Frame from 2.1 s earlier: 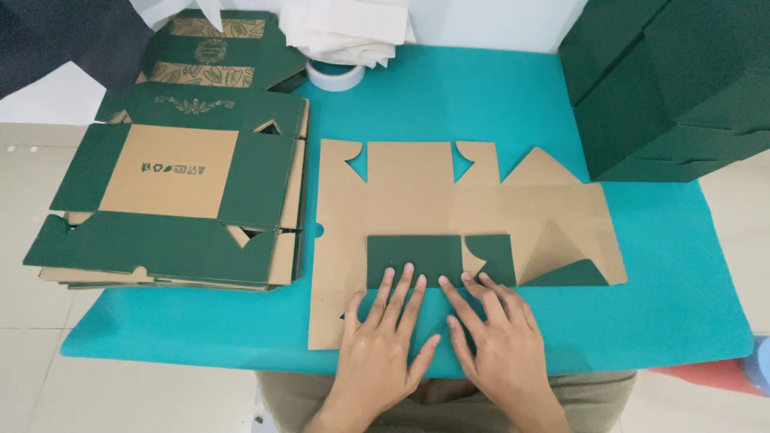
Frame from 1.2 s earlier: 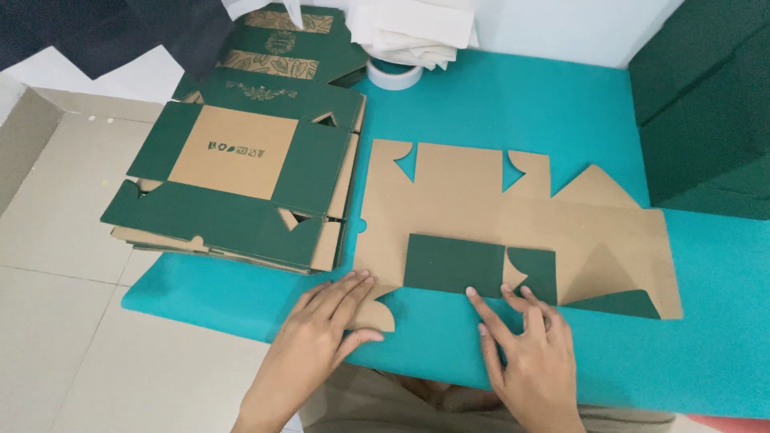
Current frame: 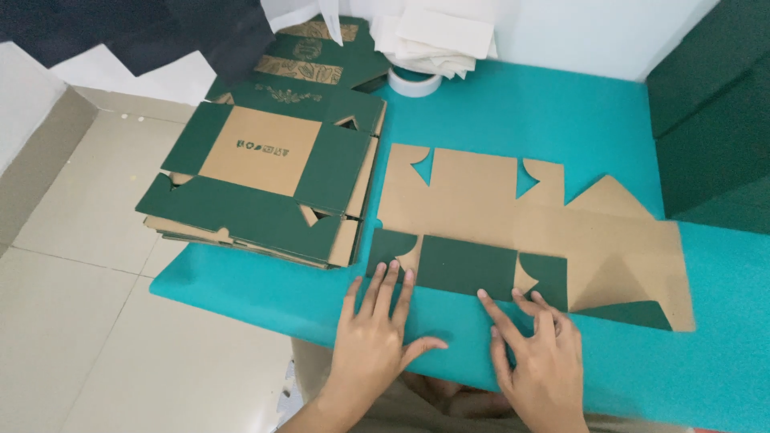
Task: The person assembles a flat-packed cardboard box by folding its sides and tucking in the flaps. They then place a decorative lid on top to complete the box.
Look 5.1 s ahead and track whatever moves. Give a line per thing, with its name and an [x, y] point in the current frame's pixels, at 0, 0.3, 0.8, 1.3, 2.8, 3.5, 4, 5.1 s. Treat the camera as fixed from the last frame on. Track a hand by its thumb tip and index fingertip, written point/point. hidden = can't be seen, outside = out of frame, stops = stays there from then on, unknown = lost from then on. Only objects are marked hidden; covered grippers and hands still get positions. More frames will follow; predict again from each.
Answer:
green and brown cardboard box: [529, 238] [530, 238] [532, 237] [553, 239] [524, 248] [516, 258] [485, 242] [490, 236]
left hand: [444, 344]/[410, 272] [423, 320]/[391, 276] [413, 310]/[372, 268] [427, 291]/[420, 251] [505, 407]/[487, 336] [377, 290]/[376, 290] [345, 193]/[353, 184] [536, 347]/[544, 289]
right hand: [495, 331]/[482, 293] [495, 330]/[484, 293] [493, 330]/[484, 292] [551, 344]/[547, 309] [565, 333]/[569, 295] [485, 363]/[484, 323] [409, 344]/[409, 303] [622, 371]/[634, 284]

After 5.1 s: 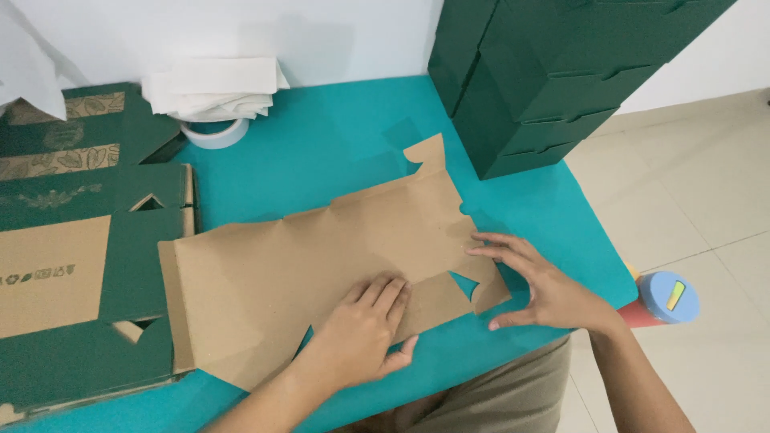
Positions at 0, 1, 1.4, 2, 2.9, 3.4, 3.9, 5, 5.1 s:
left hand: [419, 342]/[407, 285] [411, 348]/[404, 290] [411, 350]/[404, 289] [410, 351]/[405, 291] [409, 349]/[405, 289] [411, 348]/[404, 288] [386, 275]/[376, 242] [364, 277]/[373, 253] [365, 277]/[373, 253]
right hand: [488, 329]/[469, 251] [502, 284]/[480, 272] [484, 253]/[484, 222] [487, 279]/[463, 260] [472, 292]/[450, 268] [479, 283]/[477, 254] [451, 297]/[439, 269] [411, 319]/[403, 284] [409, 316]/[401, 286]

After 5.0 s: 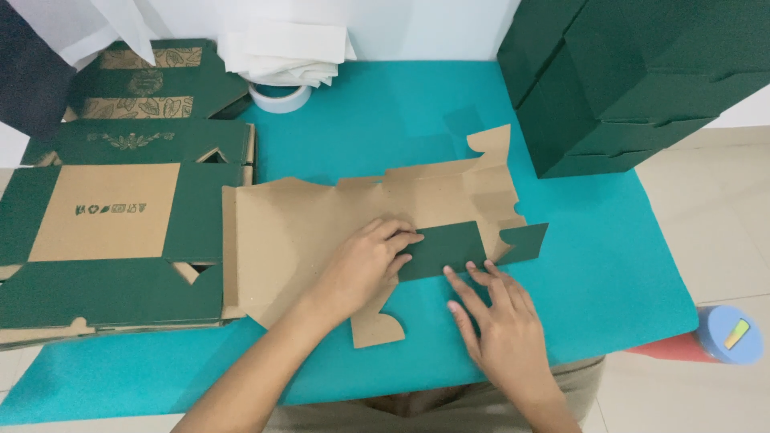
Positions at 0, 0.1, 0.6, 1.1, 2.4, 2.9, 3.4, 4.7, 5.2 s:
left hand: [407, 258]/[419, 237] [408, 259]/[419, 236] [404, 276]/[415, 243] [365, 320]/[359, 286] [399, 330]/[373, 282] [285, 307]/[279, 280] [294, 297]/[301, 267] [349, 341]/[297, 288] [285, 312]/[248, 282]
right hand: [451, 307]/[448, 272] [449, 304]/[445, 273] [424, 308]/[414, 278] [419, 311]/[407, 280] [409, 315]/[392, 286] [417, 318]/[387, 287] stops

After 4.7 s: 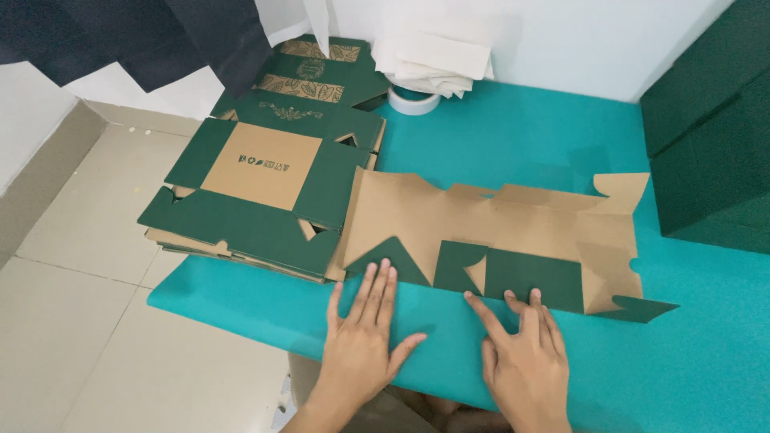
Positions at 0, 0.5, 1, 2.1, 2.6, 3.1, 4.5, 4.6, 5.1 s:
green and brown cardboard box: [481, 237] [481, 236] [450, 230] [444, 230] [444, 231] [446, 229] stops
left hand: [426, 335]/[394, 272] [376, 290]/[356, 253] [315, 257]/[332, 251] [473, 296]/[483, 280] [473, 293]/[480, 287] [472, 286]/[498, 290] [466, 282]/[450, 253] [435, 283]/[427, 260] [406, 293]/[414, 291]
right hand: [495, 334]/[473, 296] [493, 336]/[472, 296] [459, 328]/[438, 292] [582, 305]/[587, 289] [577, 299]/[579, 285] [576, 299]/[583, 292] [539, 307]/[530, 288] [540, 306]/[532, 292] [548, 309]/[544, 305]

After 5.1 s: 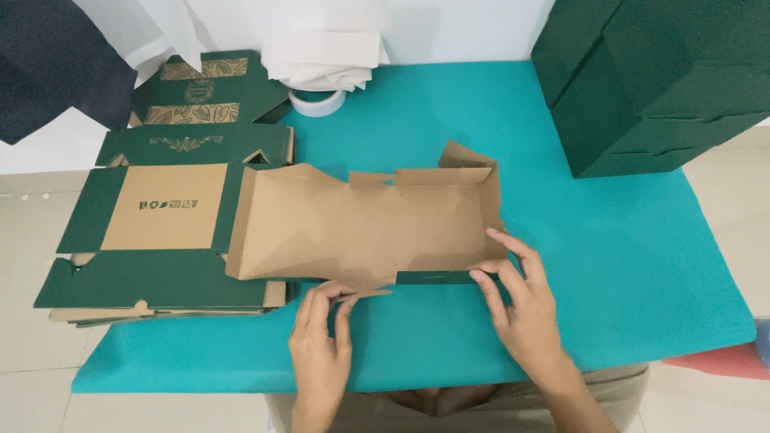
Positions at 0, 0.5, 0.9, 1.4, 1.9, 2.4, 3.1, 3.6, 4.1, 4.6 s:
green and brown cardboard box: [372, 226] [371, 229] [369, 237] [371, 233] [371, 233] [371, 236] [374, 231] [386, 225] [401, 208] [430, 203]
left hand: [343, 299]/[351, 295] [403, 290]/[399, 285] [396, 305]/[396, 295] [412, 289]/[405, 282] [413, 288]/[422, 268] [418, 293]/[434, 281] [419, 288]/[428, 289] [439, 300]/[442, 279] [357, 287]/[388, 268] [364, 214]/[374, 228]
right hand: [479, 276]/[476, 273] [477, 278]/[473, 271] [471, 277]/[473, 267] [472, 280]/[473, 273] [473, 282]/[471, 274] [478, 283]/[469, 276] [477, 285]/[460, 281] [475, 286]/[460, 279] [477, 322]/[454, 307] [517, 324]/[513, 278]

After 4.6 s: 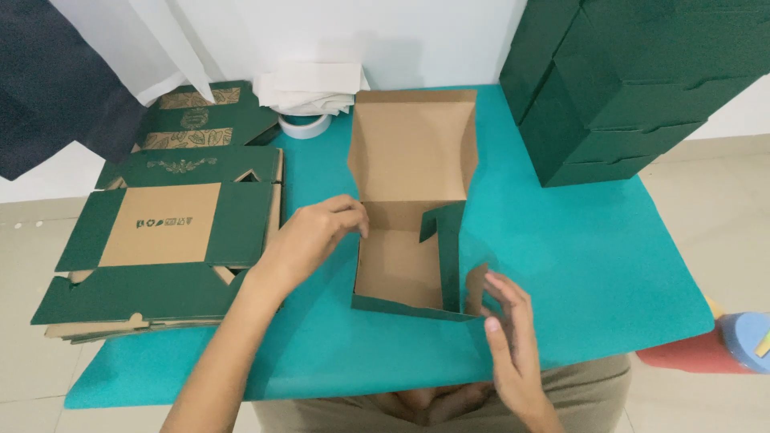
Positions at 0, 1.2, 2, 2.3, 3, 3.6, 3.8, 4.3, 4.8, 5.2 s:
green and brown cardboard box: [411, 212] [429, 206] [445, 218] [455, 227] [447, 222] [442, 226] [441, 224] [441, 226] [442, 224] [425, 218]
left hand: [352, 224]/[361, 236] [391, 294]/[378, 290] [388, 297]/[387, 288] [402, 309]/[394, 299] [407, 315]/[398, 299] [379, 324]/[369, 318] [368, 321]/[361, 319] [375, 322]/[373, 319] [382, 324]/[400, 311] [359, 313]/[342, 284]
right hand: [495, 318]/[490, 278] [454, 257]/[448, 227] [477, 288]/[476, 284] [460, 294]/[469, 290] [445, 296]/[421, 296] [432, 307]/[424, 299] [431, 308]/[429, 302] [430, 312]/[428, 305] [433, 311]/[429, 302] [454, 282]/[455, 280]

